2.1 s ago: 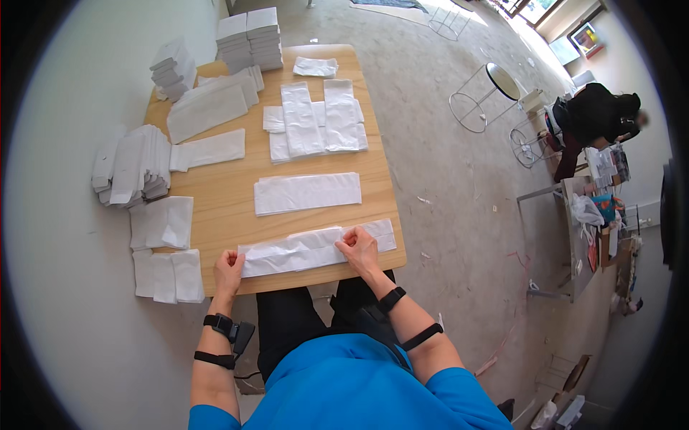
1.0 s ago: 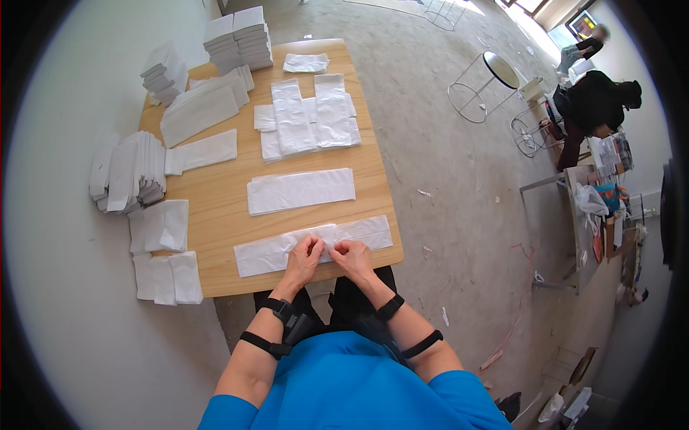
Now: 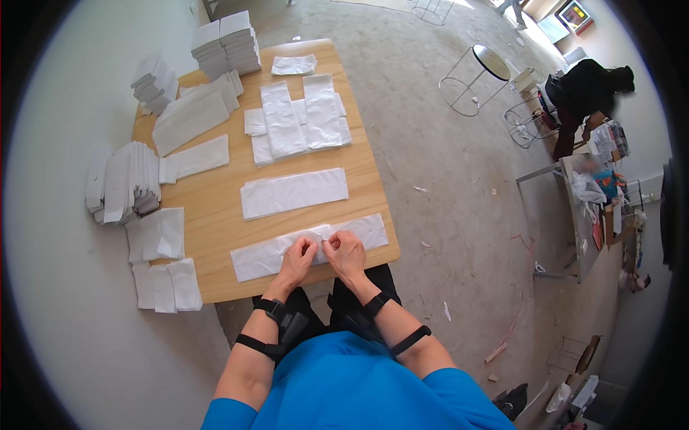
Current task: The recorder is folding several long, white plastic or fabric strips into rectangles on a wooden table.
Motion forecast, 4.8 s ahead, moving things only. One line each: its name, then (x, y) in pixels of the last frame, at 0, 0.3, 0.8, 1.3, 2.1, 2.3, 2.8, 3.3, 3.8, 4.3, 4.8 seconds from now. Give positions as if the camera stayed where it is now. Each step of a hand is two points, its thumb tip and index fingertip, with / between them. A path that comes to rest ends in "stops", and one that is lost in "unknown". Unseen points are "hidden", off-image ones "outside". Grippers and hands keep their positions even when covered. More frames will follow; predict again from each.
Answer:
long white strip: (364, 230) (364, 230) (364, 230) (364, 230) (343, 238) (320, 242) (305, 247) (305, 246) (303, 247) (306, 247) (299, 247)
long white strip: (274, 256) (272, 255) (263, 257) (246, 269) (223, 271) stops
left hand: (316, 244)/(312, 250) (316, 245)/(314, 251) (307, 240)/(308, 247) (227, 254)/(225, 251) (326, 250)/(320, 230) (318, 246)/(307, 233) (287, 247)/(276, 240) (280, 246)/(275, 240) (269, 247)/(268, 248) (270, 257)/(269, 257) (221, 288)/(203, 290)
right hand: (324, 245)/(332, 241) (325, 237)/(335, 231) (332, 237)/(327, 232) (339, 236)/(337, 229) (372, 235)/(378, 233) (338, 243)/(345, 234) (337, 239)/(339, 242) (333, 235)/(338, 238) (333, 237)/(343, 240) (331, 243)/(339, 242) (310, 253)/(309, 248)

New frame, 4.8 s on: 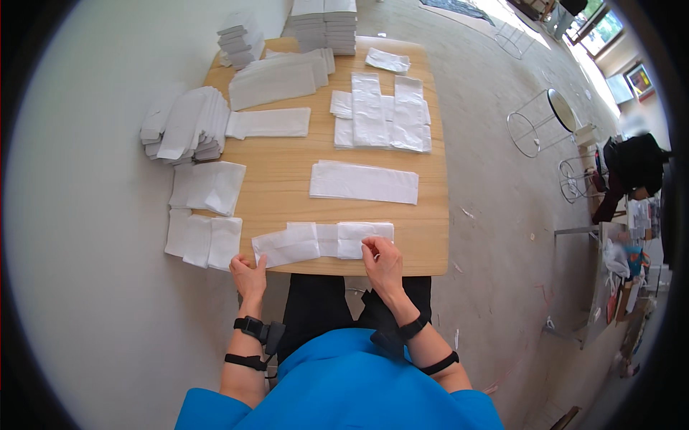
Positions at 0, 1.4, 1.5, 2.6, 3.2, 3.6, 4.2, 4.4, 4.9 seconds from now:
long white strip: (297, 243) (380, 241) (382, 241) (389, 241) (391, 242) (389, 240) (390, 241) (408, 239) (408, 239)
right hand: (366, 246)/(366, 242) (418, 248)/(420, 246) (419, 248)/(420, 246) (354, 234)/(354, 235) (356, 231)/(356, 242) (381, 238)/(385, 246) (394, 237)/(404, 232) (405, 228)/(408, 227) (341, 191)/(349, 189)

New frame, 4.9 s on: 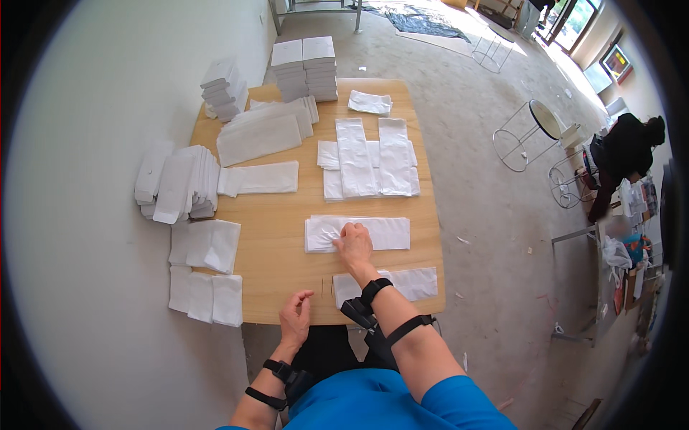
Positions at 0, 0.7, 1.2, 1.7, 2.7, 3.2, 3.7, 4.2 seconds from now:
long white strip: (360, 233) (366, 230) (323, 281) (332, 307) (339, 287) (329, 289) stops
left hand: (307, 298)/(311, 294) (326, 223)/(324, 225) (272, 271)/(285, 255) (280, 299)/(285, 295) (329, 289)/(326, 283) (367, 281)/(370, 285) (374, 288)/(372, 291) (368, 284)/(365, 290)
right hand: (337, 240)/(344, 237) (356, 240)/(351, 253) (385, 266)/(363, 262) (388, 300)/(384, 301) (385, 282)/(391, 281) (380, 289)/(387, 287) (375, 291)/(379, 293) (379, 292)/(383, 295)

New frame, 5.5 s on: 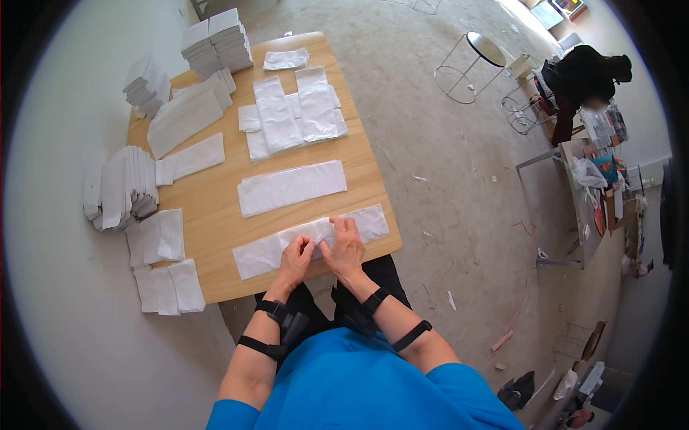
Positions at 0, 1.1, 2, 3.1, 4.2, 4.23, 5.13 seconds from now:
long white strip: (367, 223) (367, 223) (367, 223) (335, 231) (350, 229) (351, 229) (315, 233)
long white strip: (274, 253) (284, 240) (247, 253) (239, 257) stops
left hand: (312, 242)/(312, 245) (250, 241)/(254, 243) (246, 263)/(247, 258) (324, 241)/(310, 221) (329, 239)/(329, 235) (331, 239)/(330, 235) (301, 237)/(292, 228)
right hand: (324, 240)/(334, 221) (327, 232)/(327, 219) (331, 225)/(332, 217) (357, 225)/(367, 210) (376, 214)/(376, 219) (372, 217)/(376, 219) (306, 252)/(308, 244)

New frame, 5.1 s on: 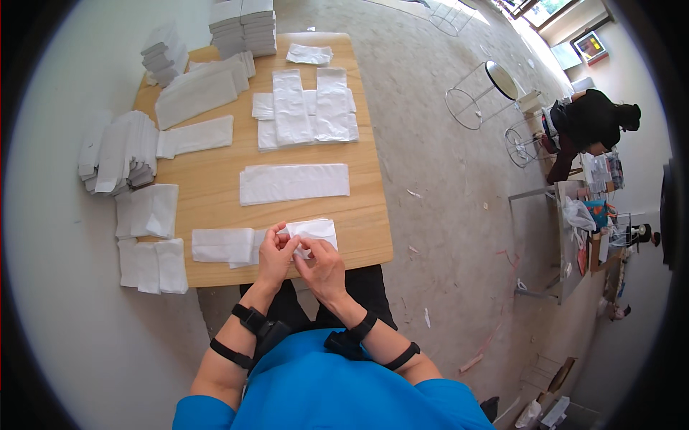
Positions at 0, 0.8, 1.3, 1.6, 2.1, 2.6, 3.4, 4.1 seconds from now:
long white strip: (237, 246) (237, 246) (237, 246) (237, 246) (228, 246) (265, 256) (311, 242) (307, 241)
left hand: (296, 235)/(288, 224) (283, 239)/(269, 229) (280, 234)/(281, 237) (287, 237)/(288, 238) (202, 250)/(196, 255) (293, 266)/(284, 250) (289, 275)/(281, 244) (273, 270)/(264, 249)
right hand: (301, 251)/(304, 244) (332, 231)/(336, 233) (335, 229)/(337, 232) (329, 228)/(327, 227) (346, 254)/(341, 251) (322, 232)/(321, 232) (374, 223)/(371, 225) (311, 239)/(306, 235)

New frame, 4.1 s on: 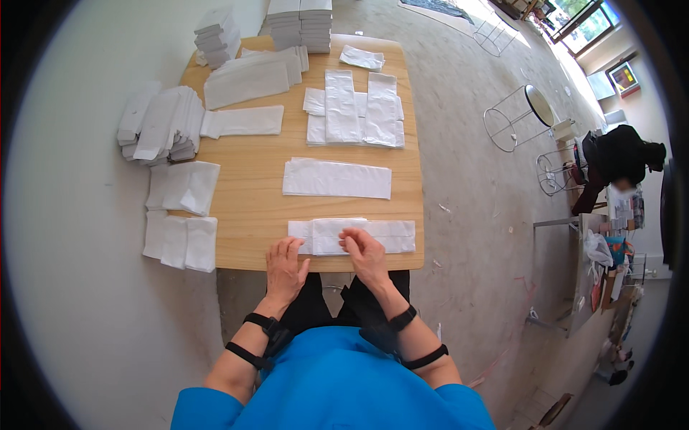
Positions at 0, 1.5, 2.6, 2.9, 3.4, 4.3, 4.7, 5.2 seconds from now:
long white strip: (353, 235) (359, 236) (368, 233) stops
long white strip: (337, 180) (337, 180) (337, 180) (337, 180) (339, 184) (343, 177) (306, 194) (305, 248)
left hand: (305, 262)/(301, 240) (318, 249)/(320, 239) (304, 245)/(305, 235) (286, 233)/(288, 228) (273, 214)/(280, 214) (298, 168)/(295, 173) (248, 184)/(263, 175) (251, 242)/(250, 244)
right hand: (349, 237)/(344, 232) (361, 234)/(362, 237) (375, 229)/(377, 230) (361, 198)/(362, 200) (321, 184)/(326, 183) (312, 184)/(312, 195) (371, 186)/(362, 182) (362, 249)/(361, 248)

